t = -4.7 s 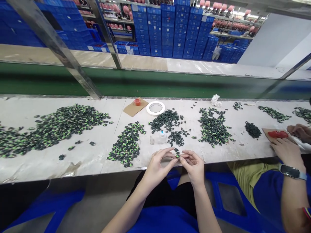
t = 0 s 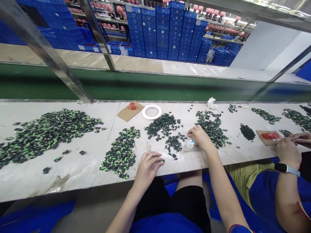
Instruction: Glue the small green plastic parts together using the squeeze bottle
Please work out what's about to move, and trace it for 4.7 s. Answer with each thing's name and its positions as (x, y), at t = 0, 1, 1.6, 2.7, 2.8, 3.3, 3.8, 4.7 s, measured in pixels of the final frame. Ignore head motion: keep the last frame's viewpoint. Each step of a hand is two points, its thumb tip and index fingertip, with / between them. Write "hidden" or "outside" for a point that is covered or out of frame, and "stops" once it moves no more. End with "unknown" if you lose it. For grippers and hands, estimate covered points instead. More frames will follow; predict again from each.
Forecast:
clear squeeze bottle with blue nozzle: (189, 145) (189, 145) (189, 145) (189, 145) (189, 145) (189, 145) (189, 145) (195, 155)
small black and green plastic part: (163, 161) (174, 162) (174, 165) (174, 169) (173, 169) (190, 158) hidden hidden
tiny dark green plastic piece: (174, 156) (176, 161) (175, 164) (175, 168) (175, 168) (192, 158) hidden hidden
left hand: (162, 161)/(163, 161) (172, 164)/(175, 162) (173, 168)/(177, 165) (173, 171)/(179, 169) (172, 172)/(178, 169) (160, 159)/(161, 150) (136, 140)/(136, 140) (159, 158)/(163, 157)
right hand: (188, 133)/(187, 136) (177, 163)/(174, 161) (176, 167)/(176, 159) (176, 171)/(177, 160) (175, 172)/(177, 161) (192, 160)/(192, 156) (185, 149)/(190, 142) (195, 155)/(193, 156)

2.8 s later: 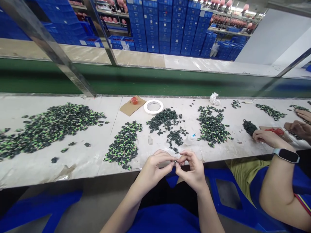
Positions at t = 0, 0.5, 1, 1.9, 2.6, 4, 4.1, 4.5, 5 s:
clear squeeze bottle with blue nozzle: (190, 139) (190, 139) (191, 139) (197, 149) (180, 151) (187, 149) (193, 146) (194, 138) (194, 138)
small black and green plastic part: (175, 162) (191, 152) hidden hidden hidden hidden hidden hidden hidden
tiny dark green plastic piece: (176, 162) (194, 152) hidden hidden hidden hidden hidden hidden hidden
left hand: (174, 164)/(179, 161) (162, 152)/(163, 144) (139, 134)/(139, 134) (161, 152)/(165, 151) (161, 152)/(164, 149) (161, 152)/(164, 149) (161, 152)/(164, 149) (161, 151)/(165, 151) (163, 151)/(165, 151)
right hand: (177, 164)/(179, 154) (194, 154)/(194, 151) (187, 143)/(192, 137) (197, 149)/(194, 150) (177, 149)/(179, 155) (185, 147)/(185, 150) (191, 146)/(191, 147) (188, 140)/(202, 136) (178, 150)/(176, 150)

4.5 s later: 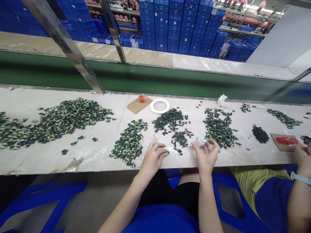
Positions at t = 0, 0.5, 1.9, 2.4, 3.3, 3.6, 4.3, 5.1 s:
clear squeeze bottle with blue nozzle: (200, 142) (200, 142) (200, 142) (200, 142) (200, 142) (200, 141) (191, 152) (185, 152)
small black and green plastic part: (168, 152) (170, 152) (177, 157) (178, 161) (211, 146) hidden hidden hidden
small black and green plastic part: hidden hidden hidden hidden hidden (151, 160) (168, 154) (168, 153)
tiny dark green plastic piece: (179, 151) (180, 151) (178, 157) (180, 161) (212, 147) hidden hidden hidden
left hand: (165, 152)/(169, 152) (167, 153)/(170, 153) (176, 159)/(179, 156) (178, 163)/(179, 162) (137, 166)/(135, 166) (150, 160)/(152, 159) (166, 155)/(167, 152) (166, 154)/(168, 152)
right hand: (194, 144)/(208, 141) (183, 153)/(180, 153) (179, 160)/(179, 152) (180, 163)/(182, 157) (207, 146)/(210, 142) (197, 145)/(203, 143) (191, 150)/(190, 150) (185, 150)/(184, 155)

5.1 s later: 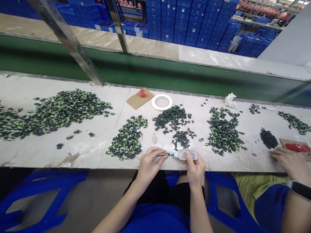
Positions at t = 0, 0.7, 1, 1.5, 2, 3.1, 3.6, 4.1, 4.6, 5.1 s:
clear squeeze bottle with blue nozzle: (186, 155) (186, 155) (186, 155) (205, 150) (186, 141) stops
small black and green plastic part: (168, 154) (168, 155) (168, 155) (168, 155) (168, 155) (170, 153) (174, 158) (174, 164) stops
tiny dark green plastic piece: hidden hidden hidden (180, 152) (180, 152) (173, 152) (176, 158) (176, 164) stops
left hand: (166, 155)/(167, 153) (166, 155)/(167, 153) (166, 155)/(167, 153) (166, 155)/(168, 153) (166, 155)/(169, 154) (169, 156)/(172, 152) (173, 162)/(176, 159) (173, 166)/(178, 162) (174, 168)/(176, 166) (173, 167)/(175, 158)
right hand: (186, 152)/(185, 158) (186, 153)/(185, 158) (186, 153)/(185, 158) (198, 150)/(208, 150) (187, 155)/(190, 153) (175, 154)/(173, 153) (176, 160)/(176, 161) (178, 167)/(180, 153) (175, 167)/(179, 158) (178, 167)/(179, 156)

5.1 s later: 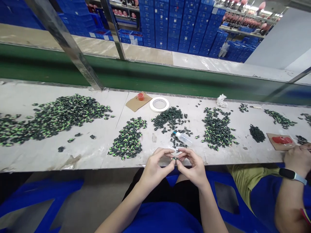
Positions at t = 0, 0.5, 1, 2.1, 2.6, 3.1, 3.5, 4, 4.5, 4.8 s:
clear squeeze bottle with blue nozzle: (183, 138) (183, 138) (183, 138) (183, 138) (183, 138) (183, 138) (183, 138) (183, 138) (184, 136) (188, 130)
crumpled white tissue: (222, 100) (222, 100) (222, 100) (222, 100) (222, 100) (222, 98) (219, 96) (221, 101) (203, 117) (203, 117)
small black and green plastic part: (175, 159) (176, 158) (171, 158) (173, 162) (173, 159) (160, 146) (162, 143) (164, 149) (163, 152) (159, 152)
tiny dark green plastic piece: (176, 159) (178, 158) (175, 158) (176, 163) (176, 161) (163, 147) (165, 144) (167, 150) (165, 153) (161, 153)
left hand: (173, 161)/(175, 153) (174, 160)/(177, 155) (166, 156)/(173, 154) (165, 161)/(171, 165) (165, 155)/(169, 161) (154, 145)/(158, 146) (155, 142)/(159, 144) (156, 147)/(161, 150) (156, 150)/(160, 153) (152, 149)/(156, 153)
right hand: (177, 161)/(178, 151) (179, 160)/(180, 146) (185, 166)/(195, 139) (197, 168)/(198, 144) (223, 107)/(232, 103) (222, 100)/(222, 99) (224, 96)/(225, 95) (222, 100)/(225, 101) (184, 138)/(187, 129) (186, 134)/(189, 132)

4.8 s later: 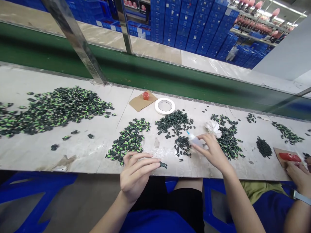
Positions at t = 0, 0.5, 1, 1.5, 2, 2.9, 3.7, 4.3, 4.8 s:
clear squeeze bottle with blue nozzle: (195, 140) (202, 128) stops
crumpled white tissue: (213, 129) (213, 129) (214, 126) (227, 159) (202, 183) (207, 183) (197, 189) (194, 188) (204, 187)
small black and green plastic part: (163, 165) (163, 162) (167, 163) (175, 174) (184, 183) (182, 179) (183, 186) hidden hidden
tiny dark green plastic piece: (165, 166) (166, 163) (169, 164) (178, 175) (180, 177) (185, 181) hidden hidden hidden
left hand: (156, 161)/(160, 166) (157, 159)/(160, 164) (160, 159)/(163, 165) (165, 171)/(171, 176) (177, 178)/(181, 185) (170, 171)/(177, 178) (174, 188)/(180, 188) (175, 195)/(182, 197) (174, 194)/(182, 198)
right hand: (192, 143)/(194, 140) (198, 129)/(203, 127) (214, 129)/(218, 127) (229, 161)/(236, 160) (202, 187)/(198, 187) (208, 189)/(201, 180) (189, 182)/(190, 176) (187, 188)/(186, 172) (197, 188)/(203, 173)

